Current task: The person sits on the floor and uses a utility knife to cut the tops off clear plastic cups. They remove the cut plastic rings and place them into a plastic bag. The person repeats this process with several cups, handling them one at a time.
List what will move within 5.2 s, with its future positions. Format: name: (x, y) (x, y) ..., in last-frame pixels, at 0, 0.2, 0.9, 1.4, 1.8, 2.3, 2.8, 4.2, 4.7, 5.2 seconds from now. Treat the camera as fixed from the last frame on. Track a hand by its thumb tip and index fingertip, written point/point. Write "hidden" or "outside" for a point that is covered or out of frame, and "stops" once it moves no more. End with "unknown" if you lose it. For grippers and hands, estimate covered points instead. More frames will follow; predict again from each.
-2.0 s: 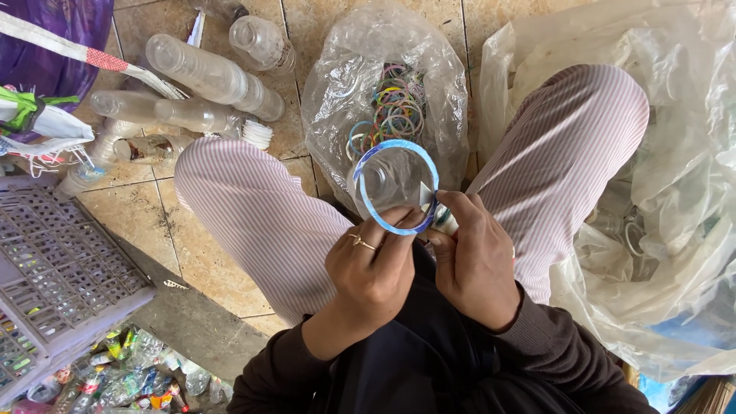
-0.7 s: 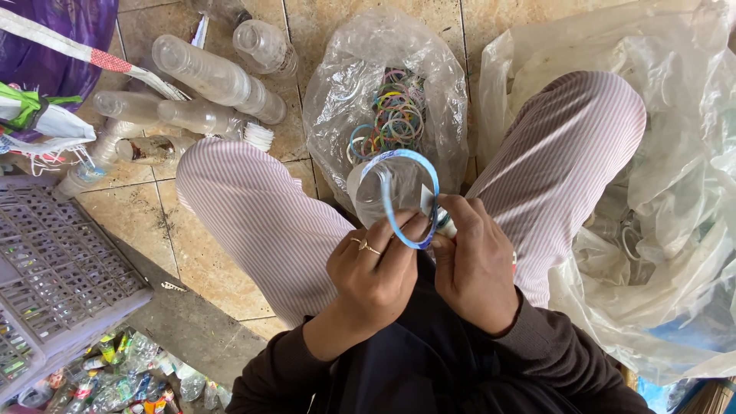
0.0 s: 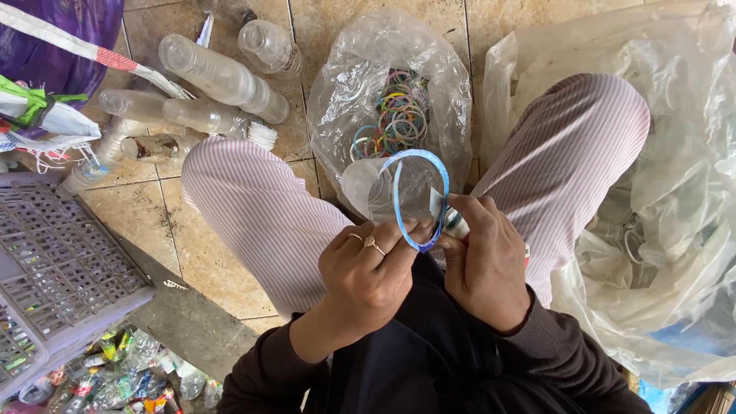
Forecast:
blue plastic cup rim ring: (417, 199) (421, 200) (412, 194) (423, 194) (418, 193) (427, 207) (428, 197) (416, 199) (426, 205) (430, 207)
left hand: (409, 223)/(428, 232) (413, 223)/(423, 235) (404, 214)/(422, 220) (407, 215)/(412, 224) (404, 209)/(418, 217) (409, 217)/(419, 221) (411, 209)/(412, 209) (420, 213)/(428, 214) (417, 218)/(429, 235) (422, 224)/(440, 237)
right hand: (441, 245)/(453, 196) (445, 243)/(456, 194) (432, 240)/(443, 193) (436, 234)/(449, 189) (426, 242)/(439, 197) (442, 234)/(457, 187) (437, 237)/(446, 180) (439, 248)/(445, 196) (450, 248)/(455, 207) (451, 249)/(458, 205)

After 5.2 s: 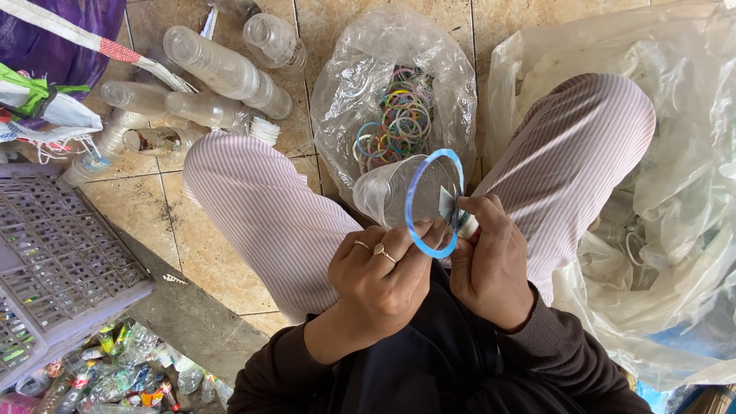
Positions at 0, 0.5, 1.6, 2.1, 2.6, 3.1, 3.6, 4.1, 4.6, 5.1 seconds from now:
red and black utility knife: (465, 222) (466, 222) (455, 220) (487, 207) (436, 226) (435, 237) (395, 229) (439, 210) (431, 200) (528, 164)
clear plastic cup: (399, 193) (401, 197) (395, 203) (413, 212) (273, 180) (397, 215) (283, 230) (99, 157) hidden hidden
blue plastic cup rim ring: (435, 204) (444, 202) (415, 213) (498, 158) hidden hidden hidden hidden hidden hidden
left hand: (427, 220)/(444, 233) (439, 228)/(436, 228) (423, 237)/(429, 236) (419, 239)/(426, 249) (220, 212)/(236, 208) (367, 219)/(376, 223) (317, 228)/(278, 205) (123, 155)/(69, 141) (172, 144)/(137, 125) (140, 153)/(85, 169)
right hand: (455, 246)/(462, 202) (452, 229)/(468, 198) (448, 234)/(461, 198) (502, 188)/(497, 165) (421, 191)/(413, 165) (370, 261)/(392, 191) (360, 261)/(364, 187) (413, 203)/(423, 172) (405, 192)/(415, 166) (506, 140)/(523, 98)

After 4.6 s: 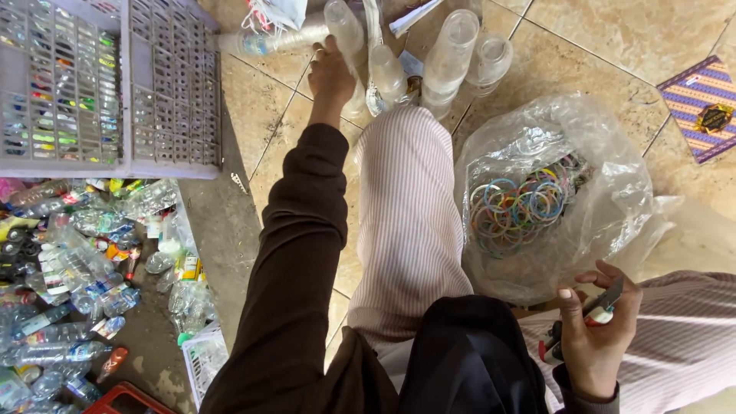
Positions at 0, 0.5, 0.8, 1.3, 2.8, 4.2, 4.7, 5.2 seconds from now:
red and black utility knife: (587, 317) (707, 358) outside (716, 387) (579, 389) outside outside outside
left hand: (340, 75)/(328, 41) (327, 71)/(280, 52) (332, 118)/(285, 92) (446, 189)/(452, 168) (501, 195)/(523, 175) (501, 197)/(527, 180) (497, 198)/(524, 180) (504, 197)/(530, 183)
right hand: (561, 290)/(592, 278) (701, 323)/outside outside (711, 368)/(718, 357) (567, 383)/(570, 384) outside outside outside

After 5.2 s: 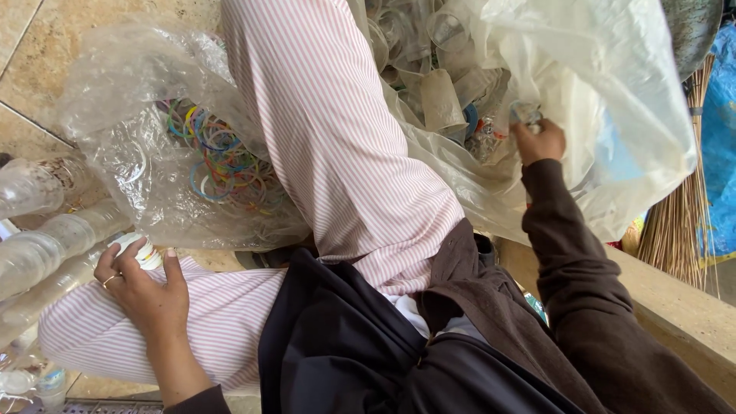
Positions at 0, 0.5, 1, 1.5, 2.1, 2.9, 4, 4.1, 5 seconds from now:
red and black utility knife: (484, 163) (468, 159) (294, 252) (268, 255) (273, 215) (266, 208) (302, 225) (300, 227) (276, 209)
clear plastic cup with torn blue lid: (526, 116) (394, 124) (222, 252) (232, 261) (223, 221) (234, 217) (250, 225) (248, 227) (234, 217)
left hand: (169, 256)/(145, 241) (211, 249)/(177, 225) (282, 277)/(246, 223) (279, 295)/(259, 249) (267, 225)/(196, 213) (260, 204)/(203, 203) (254, 230)/(218, 211) (257, 235)/(222, 213) (262, 222)/(238, 194)
right hand: (514, 129)/(524, 125) (441, 153)/(427, 138) (276, 271)/(230, 248) (261, 262)/(238, 261) (261, 233)/(230, 223) (265, 232)/(246, 230) (307, 254)/(261, 223) (313, 254)/(270, 244) (255, 226)/(247, 220)

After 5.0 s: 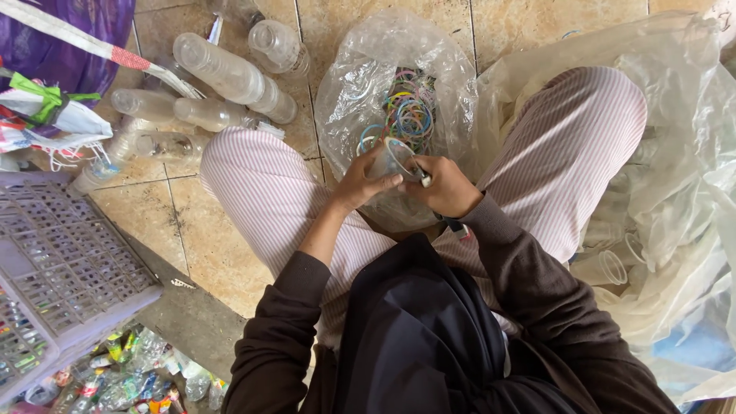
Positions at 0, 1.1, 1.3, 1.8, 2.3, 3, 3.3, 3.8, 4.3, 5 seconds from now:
red and black utility knife: (428, 184) (395, 185) (427, 205) (413, 205) (377, 200) (376, 199) (414, 209) (411, 213) (409, 210) (425, 213)
clear plastic cup with torn blue lid: (390, 161) (373, 156) (361, 139) (371, 154) (376, 176) (368, 180) (380, 168) (369, 168) (366, 163) (368, 155)
left hand: (403, 183)/(400, 150) (347, 129)/(356, 131) (330, 124)/(337, 113) (334, 133)/(356, 122) (363, 136)/(359, 141) (346, 139)/(355, 148) (354, 133)/(367, 133) (335, 133)/(349, 133) (327, 133)/(341, 139) (327, 141)/(347, 141)
right hand: (403, 180)/(399, 171) (377, 197)/(369, 159) (405, 173)/(390, 131) (403, 166)/(381, 162) (361, 220)/(355, 178) (370, 229)/(361, 187) (389, 189)/(378, 164) (386, 190)/(365, 171) (391, 193)/(365, 175) (388, 176)/(387, 164)

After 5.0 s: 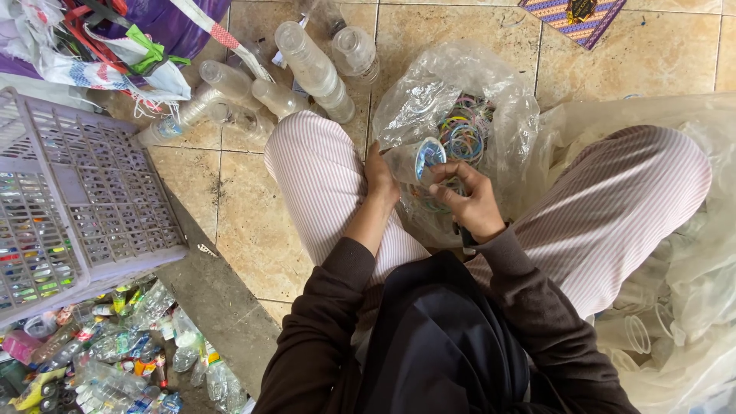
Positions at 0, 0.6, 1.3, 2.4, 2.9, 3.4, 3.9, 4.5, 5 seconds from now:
red and black utility knife: (462, 228) (467, 176) (495, 176) (502, 196) (474, 185) (450, 190) (477, 208) (486, 203) (487, 202)
clear plastic cup with torn blue lid: (414, 162) (438, 176) (418, 158) (416, 156) (412, 148) (410, 143) (404, 143) (405, 146) (412, 139)
left hand: (374, 141)/(393, 146) (449, 192)/(448, 141) (440, 176)/(416, 129) (429, 173)/(414, 132) (426, 154)/(414, 122) (418, 151)/(396, 119) (413, 155)/(382, 144) (407, 164)/(381, 135) (417, 157)/(408, 156)
right hand: (434, 185)/(435, 173) (444, 176)/(458, 184) (467, 178)/(476, 173) (442, 178)/(443, 146) (445, 175)/(445, 151) (447, 173)/(438, 156) (432, 181)/(443, 169) (436, 179)/(446, 165) (435, 185)/(451, 166)

